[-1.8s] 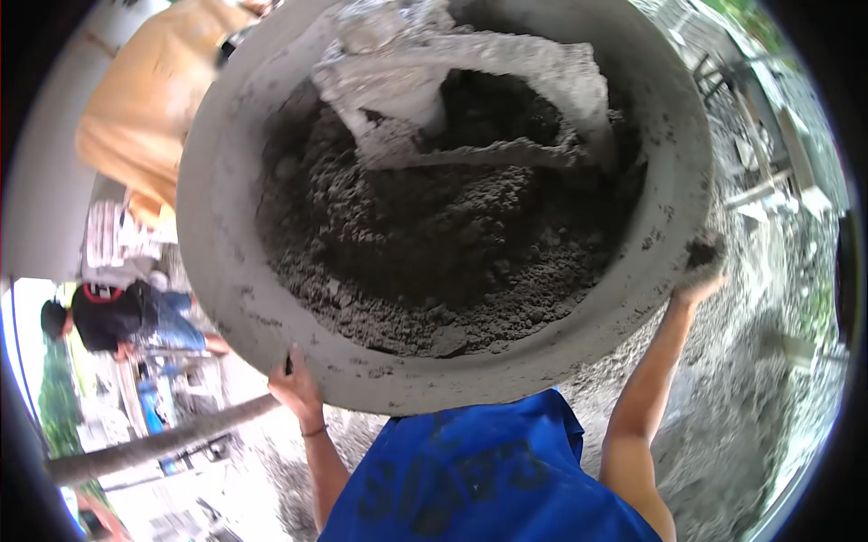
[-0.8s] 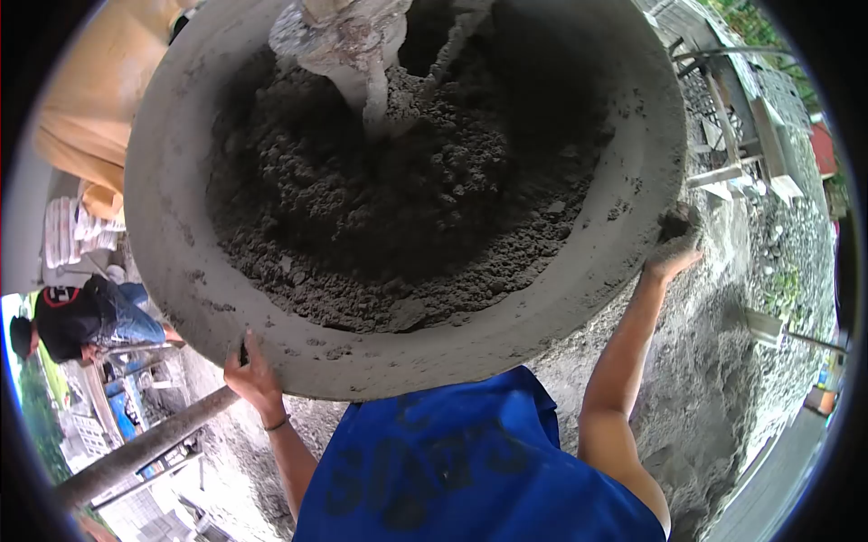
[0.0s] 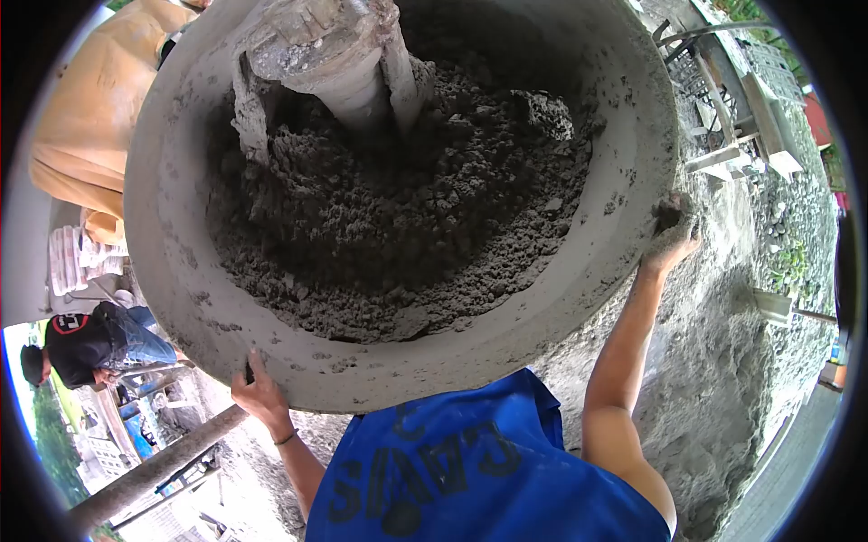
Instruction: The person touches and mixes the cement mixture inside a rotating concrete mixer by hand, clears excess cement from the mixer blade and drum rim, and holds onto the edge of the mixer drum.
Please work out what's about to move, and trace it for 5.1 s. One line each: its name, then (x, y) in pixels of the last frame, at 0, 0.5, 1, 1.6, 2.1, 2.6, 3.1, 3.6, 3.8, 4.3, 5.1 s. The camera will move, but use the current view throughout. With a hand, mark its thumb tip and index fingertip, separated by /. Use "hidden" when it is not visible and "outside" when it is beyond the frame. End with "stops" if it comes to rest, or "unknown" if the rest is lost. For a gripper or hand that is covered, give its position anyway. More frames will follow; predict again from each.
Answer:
left hand: (251, 350)/(254, 366) (251, 351)/(248, 354) (248, 351)/(247, 356) (248, 353)/(246, 354) (248, 353)/(247, 353) (246, 355)/(244, 357) (232, 363)/(252, 365) (243, 357)/(256, 368) (243, 359)/(257, 372) (279, 357)/(272, 355) (354, 227)/(334, 204)
right hand: (686, 202)/(678, 194) (682, 200)/(671, 200) (683, 199)/(672, 196) (684, 200)/(673, 194) (685, 201)/(675, 191) (684, 195)/(675, 186) (684, 192)/(671, 189) (685, 193)/(672, 189) (686, 196)/(675, 188) (616, 173)/(618, 167) (433, 229)/(449, 203)

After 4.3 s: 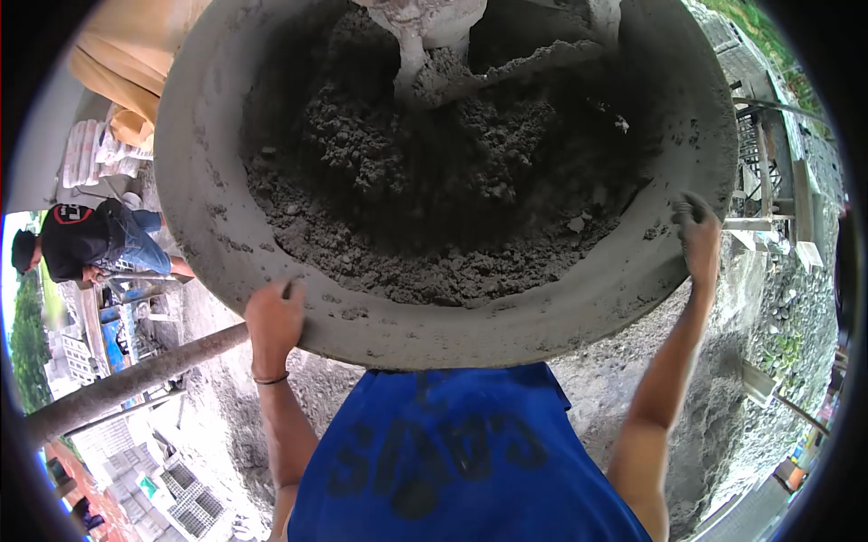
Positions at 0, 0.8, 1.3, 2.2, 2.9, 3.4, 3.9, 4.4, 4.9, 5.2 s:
left hand: (296, 288)/(288, 285) (399, 178)/(384, 149) (420, 285)/(421, 264) (436, 293)/(430, 290) (431, 265)/(432, 246) (457, 280)/(457, 280) (440, 85)/(434, 49) (508, 119)/(507, 72) (460, 179)/(457, 138) (382, 251)/(361, 253)
right hand: (679, 203)/(679, 199) (477, 202)/(498, 182) (472, 250)/(471, 245) (464, 286)/(469, 284) (450, 265)/(458, 264) (469, 260)/(475, 255) (496, 60)/(500, 57) (517, 49)/(522, 21) (581, 58)/(594, 21) (580, 162)/(577, 137)

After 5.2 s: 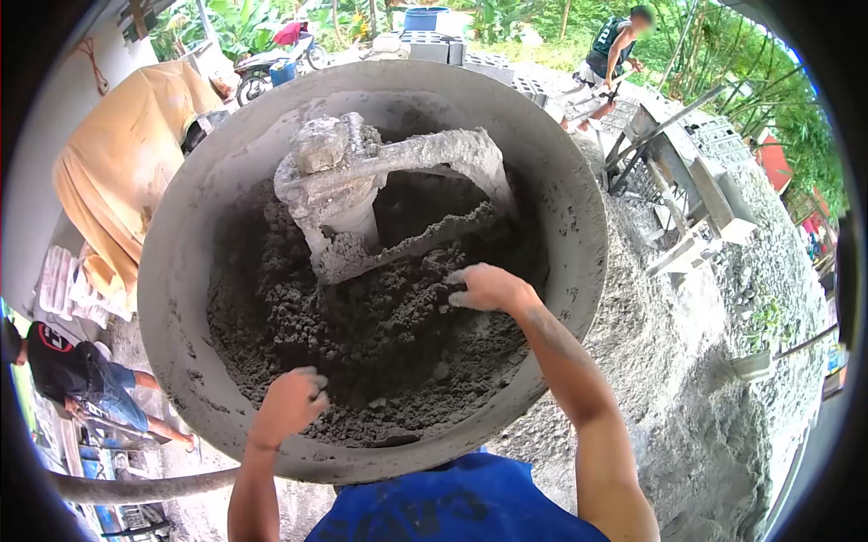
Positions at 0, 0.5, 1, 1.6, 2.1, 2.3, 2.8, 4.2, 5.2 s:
left hand: (326, 398)/(312, 401) (290, 438)/(281, 436) (272, 437)/(273, 442) (278, 440)/(277, 447) (280, 429)/(272, 436) (253, 438)/(250, 450) (257, 441)/(254, 438) (298, 511)/(296, 505) outside/(191, 500)
right hand: (457, 298)/(454, 279) (486, 319)/(490, 302) (481, 321)/(485, 307) (478, 323)/(482, 307) (480, 310)/(487, 303) (468, 297)/(474, 296) (484, 304)/(497, 317) (544, 332)/(553, 311) (497, 346)/(494, 295)

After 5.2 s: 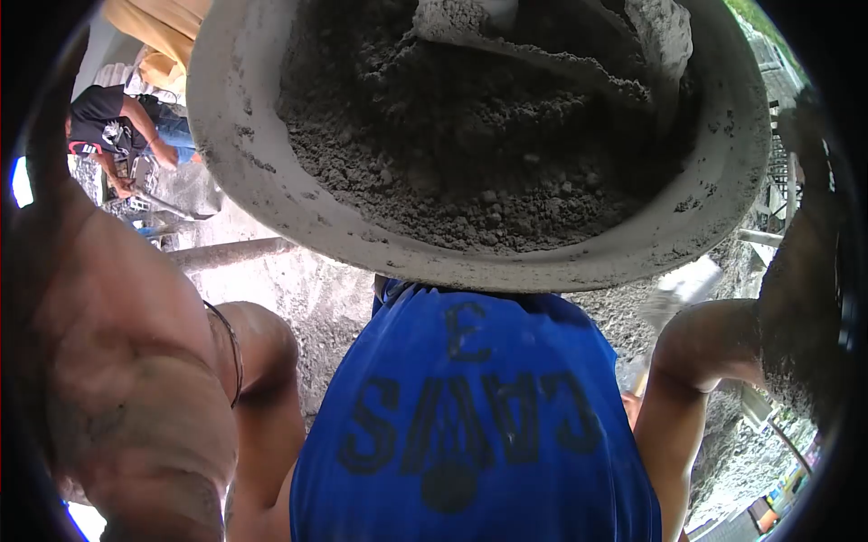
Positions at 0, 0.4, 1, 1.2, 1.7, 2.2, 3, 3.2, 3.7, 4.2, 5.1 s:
clump of damp gray cement: hidden hidden hidden hidden hidden (483, 135) hidden (425, 127) hidden hidden hidden
right hand: (769, 164)/(787, 102) (769, 173)/(783, 120) (771, 173)/(774, 127) (726, 173)/(730, 152) (647, 204)/(658, 204) (649, 217)/(659, 212) (655, 228)/(667, 211) (657, 222)/(664, 214) (639, 201)/(648, 207) (624, 211)/(635, 206) (656, 209)/(664, 217)

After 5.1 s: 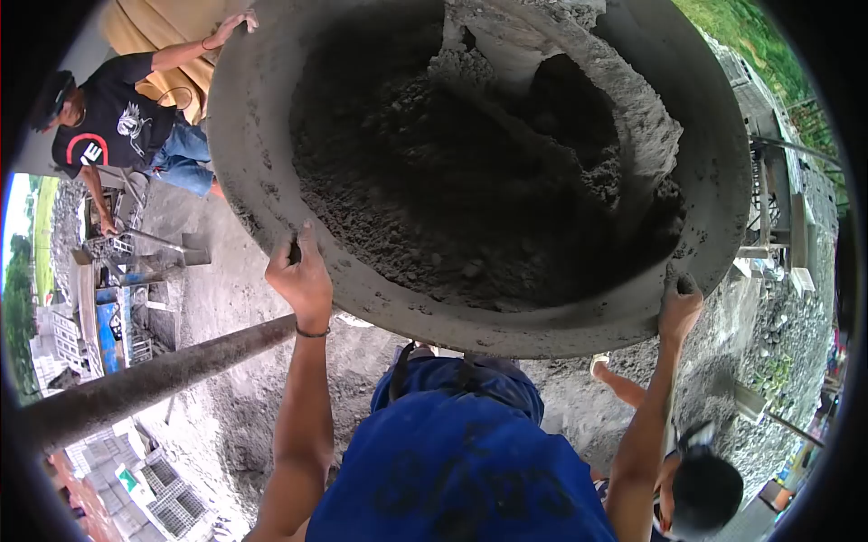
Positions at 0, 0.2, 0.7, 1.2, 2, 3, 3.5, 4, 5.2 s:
left hand: (306, 226)/(307, 230) (308, 228)/(307, 249) (377, 242)/(359, 222) (386, 260)/(370, 239) (348, 234)/(335, 227) (359, 263)/(348, 248) (355, 266)/(345, 250) unknown
right hand: (672, 272)/(675, 276) (670, 275)/(676, 276) (628, 276)/(658, 243) (589, 294)/(610, 287) (591, 302)/(603, 297) (512, 301)/(524, 310) (520, 302)/(529, 308) stops

